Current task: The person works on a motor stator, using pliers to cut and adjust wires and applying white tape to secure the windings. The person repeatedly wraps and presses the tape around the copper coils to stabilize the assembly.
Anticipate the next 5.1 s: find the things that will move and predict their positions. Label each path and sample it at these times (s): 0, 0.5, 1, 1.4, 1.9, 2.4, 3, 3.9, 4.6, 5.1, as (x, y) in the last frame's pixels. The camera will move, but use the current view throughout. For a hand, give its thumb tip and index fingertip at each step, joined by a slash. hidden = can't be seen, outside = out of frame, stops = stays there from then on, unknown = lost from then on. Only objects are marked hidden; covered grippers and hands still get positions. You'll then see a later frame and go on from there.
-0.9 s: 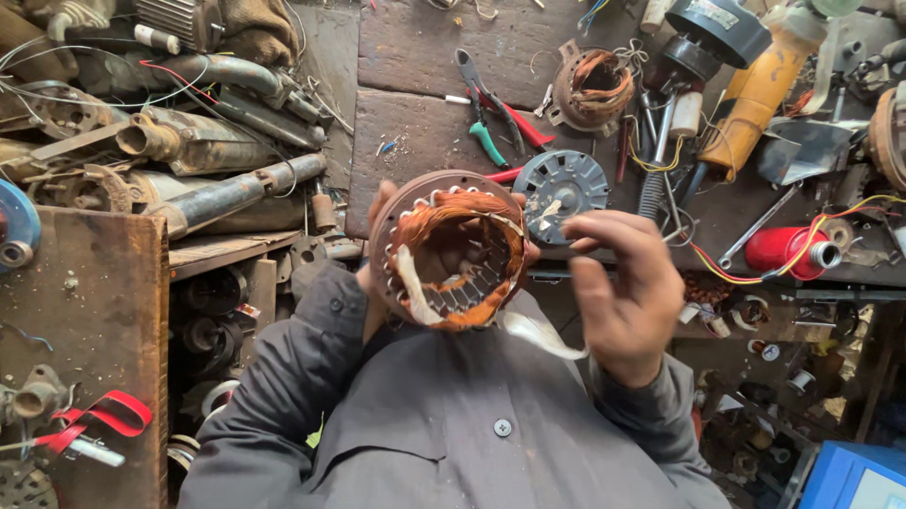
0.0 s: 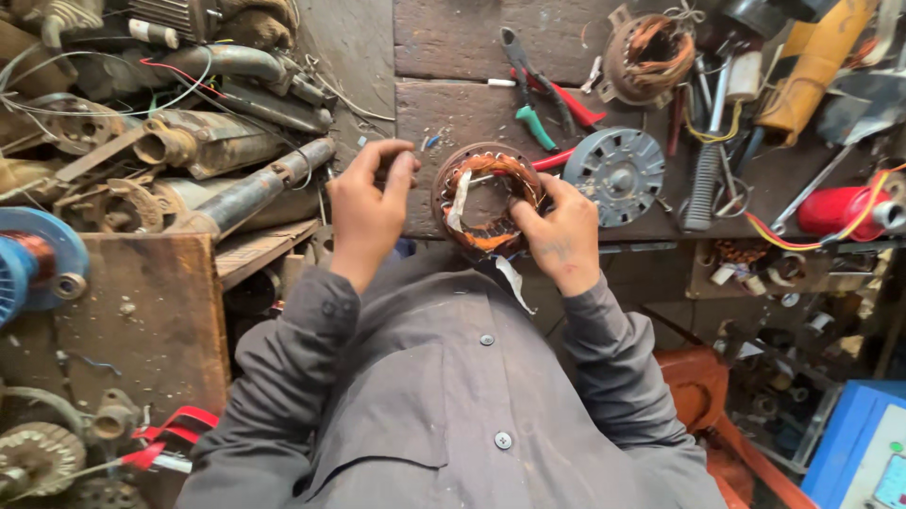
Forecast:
motor stator with copper windings: (488, 198) (461, 179) (446, 177) (440, 184) (432, 173) (429, 169) (435, 169) (442, 170) stops
white cloth tape strip: (459, 202) (430, 178) (419, 189) (416, 200) (409, 192) (410, 190) (412, 186) (416, 190) (416, 195) (408, 195)
left hand: (411, 158)/(412, 147) (435, 195)/(415, 185) (417, 205)/(412, 203) (399, 210)/(389, 209) (405, 199)/(394, 198) (408, 196)/(397, 192) (413, 194)/(403, 192) (416, 199)/(407, 194) (409, 167)/(401, 153) (410, 169)/(403, 161)
right hand: (519, 201)/(528, 176) (488, 179)/(502, 161) (467, 160)/(484, 127) (448, 202)/(450, 182) (420, 189)/(418, 173) (413, 182)/(421, 169) (419, 186)/(418, 167) (417, 188)/(419, 178) (414, 201)/(418, 186) (419, 206)/(420, 191)

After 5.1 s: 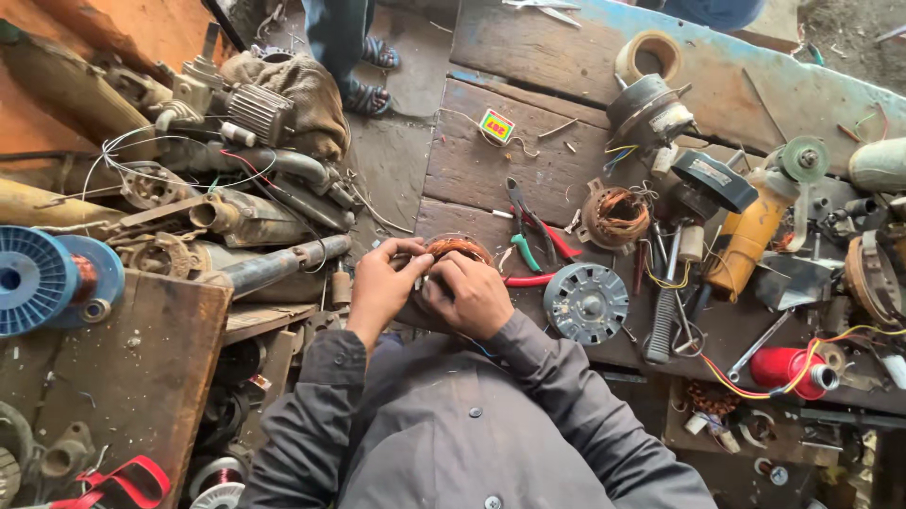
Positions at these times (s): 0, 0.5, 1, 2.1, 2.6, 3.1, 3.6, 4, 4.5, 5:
motor stator with copper windings: (454, 263) (454, 274) (452, 280) (438, 255) (435, 249) (433, 244) (437, 243) (446, 248) (448, 256) (453, 266)
white cloth tape strip: (420, 281) (430, 303) (443, 314) (481, 315) (481, 315) (408, 267) (414, 275) (485, 310) (475, 321) (476, 338)
left hand: (426, 260)/(422, 255) (425, 262)/(418, 255) (424, 265)/(416, 256) (400, 273)/(424, 259) (412, 251)/(416, 243) (405, 242)/(407, 229) (407, 255)/(412, 245) (402, 259)/(411, 243) (451, 313)/(450, 280) (433, 310)/(449, 291)
right hand: (430, 288)/(433, 275) (441, 317)/(445, 306) (458, 326)/(459, 315) (494, 379)/(481, 356) (441, 321)/(442, 306) (419, 272)/(425, 266) (407, 281)/(415, 268) (477, 279)/(481, 267) (481, 308)/(464, 279) (475, 308)/(466, 291)

